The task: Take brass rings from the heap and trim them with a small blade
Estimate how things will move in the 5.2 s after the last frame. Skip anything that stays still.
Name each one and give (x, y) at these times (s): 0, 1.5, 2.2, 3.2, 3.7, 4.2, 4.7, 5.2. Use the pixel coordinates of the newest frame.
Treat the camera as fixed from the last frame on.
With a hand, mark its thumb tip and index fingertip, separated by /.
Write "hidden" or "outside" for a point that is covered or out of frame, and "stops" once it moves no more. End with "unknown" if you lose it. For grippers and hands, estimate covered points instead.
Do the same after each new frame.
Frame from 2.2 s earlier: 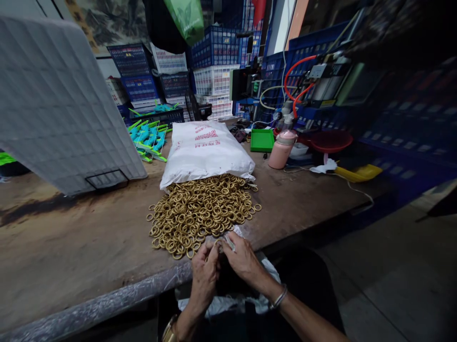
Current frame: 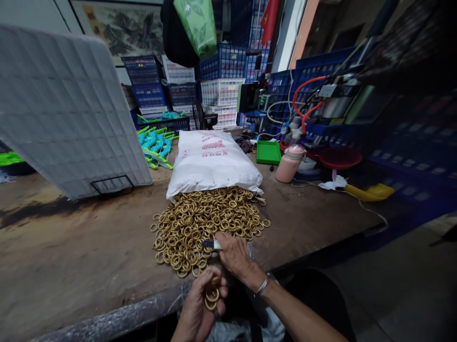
small blade with white handle: (213, 244) (232, 243) (223, 253) (233, 231) (223, 223) (225, 242) (225, 249) (230, 252)
bunch of brass rings: (212, 296) hidden hidden (213, 280) (209, 282) hidden hidden hidden
brass ring: hidden hidden hidden hidden hidden (213, 248) (213, 256) (218, 260)
left hand: (214, 269)/(218, 275) (220, 250)/(222, 263) (218, 249)/(217, 257) (215, 254)/(221, 263) (210, 257)/(214, 264) (213, 248)/(213, 250) (214, 257)/(217, 259) (216, 259)/(217, 266)
right hand: (224, 246)/(216, 243) (223, 242)/(226, 253) (233, 258)/(225, 256) (235, 233)/(231, 231) (232, 227)/(228, 224) (218, 242)/(218, 248) (215, 247)/(222, 257) (223, 251)/(225, 261)

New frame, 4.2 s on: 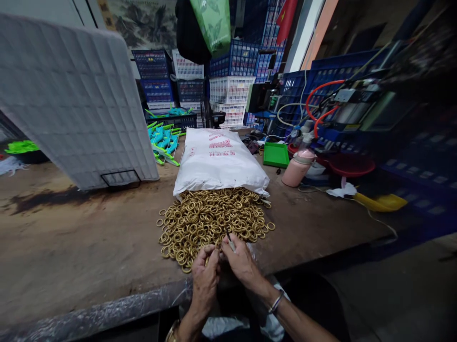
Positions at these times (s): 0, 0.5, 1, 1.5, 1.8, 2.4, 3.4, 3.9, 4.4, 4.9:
small blade with white handle: (231, 242) (230, 249) (235, 252) (232, 253) (219, 247) (227, 243) (232, 255) (232, 260) (228, 270) (238, 259)
bunch of brass rings: hidden hidden hidden hidden (210, 301) (209, 290) hidden hidden hidden hidden
brass ring: (218, 247) (218, 255) (223, 259) (224, 274) hidden hidden hidden hidden hidden hidden
brass ring: hidden hidden hidden hidden hidden hidden (219, 266) (221, 271) (220, 270) (224, 276)
left hand: (218, 247)/(218, 249) (220, 256)/(222, 258) (221, 259)/(222, 265) (223, 272)/(222, 282) (216, 273)/(218, 281) (212, 266)/(213, 271) (219, 264)/(220, 268) (221, 271)/(221, 281) (219, 268)/(218, 276) (224, 277)/(221, 285)
right hand: (224, 241)/(223, 247) (220, 246)/(227, 257) (228, 250)/(229, 261) (239, 261)/(233, 257) (228, 253)/(221, 246) (227, 245)/(223, 246) (220, 257)/(226, 269) (223, 261)/(225, 272) (230, 274)/(224, 275) (246, 268)/(238, 261)

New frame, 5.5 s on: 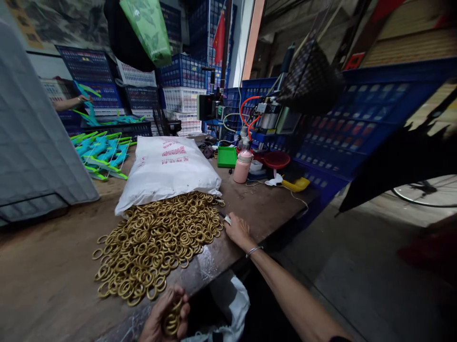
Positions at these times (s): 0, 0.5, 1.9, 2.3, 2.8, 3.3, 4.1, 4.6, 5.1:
small blade with white handle: (226, 219) (219, 238) (193, 278) (185, 287) (186, 277) (169, 275) (188, 286) (190, 272) (184, 281)
bunch of brass rings: (172, 319) hidden hidden hidden outside hidden hidden hidden hidden
brass ring: hidden hidden (179, 285) (174, 292) (183, 303) hidden hidden hidden hidden
left hand: (179, 291)/(182, 289) (180, 281)/(181, 285) (176, 285)/(178, 295) (177, 286)/(176, 295) (183, 306)/(184, 320) (190, 312)/(191, 314) (170, 297)/(172, 292) (171, 295)/(174, 301) (168, 295)/(172, 304)
right hand: (228, 222)/(228, 221) (218, 240)/(214, 238) (186, 279)/(187, 291) (193, 291)/(185, 291) (196, 285)/(190, 282) (178, 275)/(174, 271) (175, 290)/(183, 299) (177, 283)/(181, 294) (173, 282)/(177, 294)

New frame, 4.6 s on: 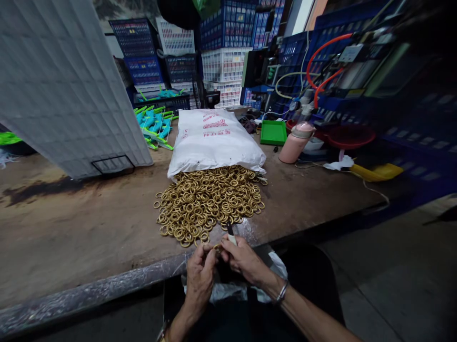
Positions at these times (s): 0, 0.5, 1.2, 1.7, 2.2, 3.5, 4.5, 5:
small blade with white handle: (231, 236) (226, 241) (220, 250) (219, 250) (218, 251) (217, 223) (227, 218) (222, 219)
brass ring: (218, 249) (214, 248) (211, 246) (210, 249) (208, 251) (200, 270) hidden hidden
left hand: (216, 249)/(217, 253) (214, 247)/(216, 255) (212, 247)/(213, 252) (212, 248)/(214, 256) (210, 252)/(213, 258) (203, 243)/(206, 244) unknown
right hand: (220, 241)/(223, 250) (218, 239)/(221, 249) (229, 256)/(220, 251) (229, 257)/(221, 251) (228, 258)/(218, 253) (224, 229)/(217, 223) (215, 220)/(214, 226) (214, 216)/(219, 225)

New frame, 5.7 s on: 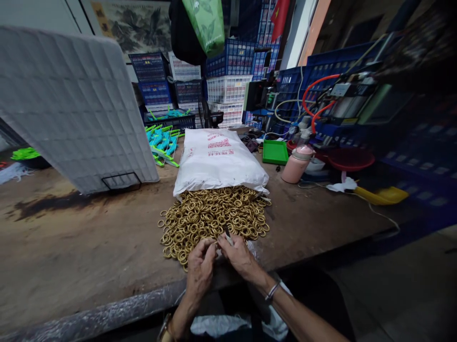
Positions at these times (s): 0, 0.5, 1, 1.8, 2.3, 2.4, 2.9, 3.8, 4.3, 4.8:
small blade with white handle: (228, 237) (230, 246) (237, 265) (227, 280) (227, 260) (223, 258) (209, 256) (227, 258) (227, 263) (226, 271)
brass ring: (216, 244) (217, 254) (224, 277) (221, 280) (226, 293) (226, 295) hidden hidden hidden hidden
left hand: (216, 245)/(217, 243) (219, 256)/(221, 260) (223, 276)/(224, 289) (226, 276)/(223, 281) (223, 293)/(227, 303) (222, 296)/(226, 306) (208, 282)/(214, 288) (218, 270)/(219, 273) (219, 268)/(220, 282) (214, 269)/(215, 278)
right hand: (219, 236)/(223, 247) (219, 247)/(223, 259) (228, 264)/(229, 277) (238, 285)/(229, 279) (238, 269)/(230, 263) (234, 266)/(227, 258) (218, 262)/(213, 255) (218, 260)/(219, 269) (219, 262)/(219, 273) (225, 271)/(221, 275)

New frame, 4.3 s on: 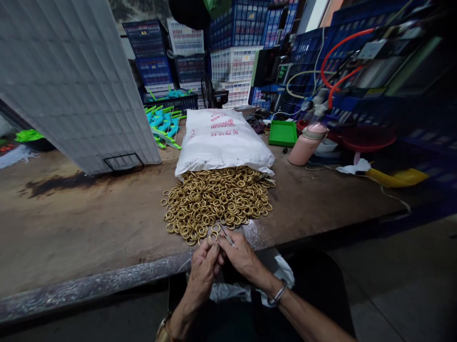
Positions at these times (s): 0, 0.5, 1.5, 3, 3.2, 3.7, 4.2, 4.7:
small blade with white handle: (228, 237) (226, 245) (218, 232) (229, 233) (229, 235) (221, 245) (217, 238) (216, 236)
bunch of brass rings: hidden hidden (206, 281) hidden hidden hidden (194, 269) (194, 266)
left hand: (219, 242)/(220, 254) (215, 243)/(216, 251) (209, 253)/(216, 264) (214, 244)/(216, 252) (211, 243)/(211, 250) (211, 244)/(211, 253) (198, 246)/(201, 249) (196, 247)/(199, 250)
right hand: (220, 237)/(219, 246) (225, 245)/(222, 248) (223, 237)/(220, 232) (218, 233)/(221, 245) (221, 234)/(221, 244) (230, 251)/(219, 244) (220, 242)/(219, 236) (222, 240)/(217, 234)

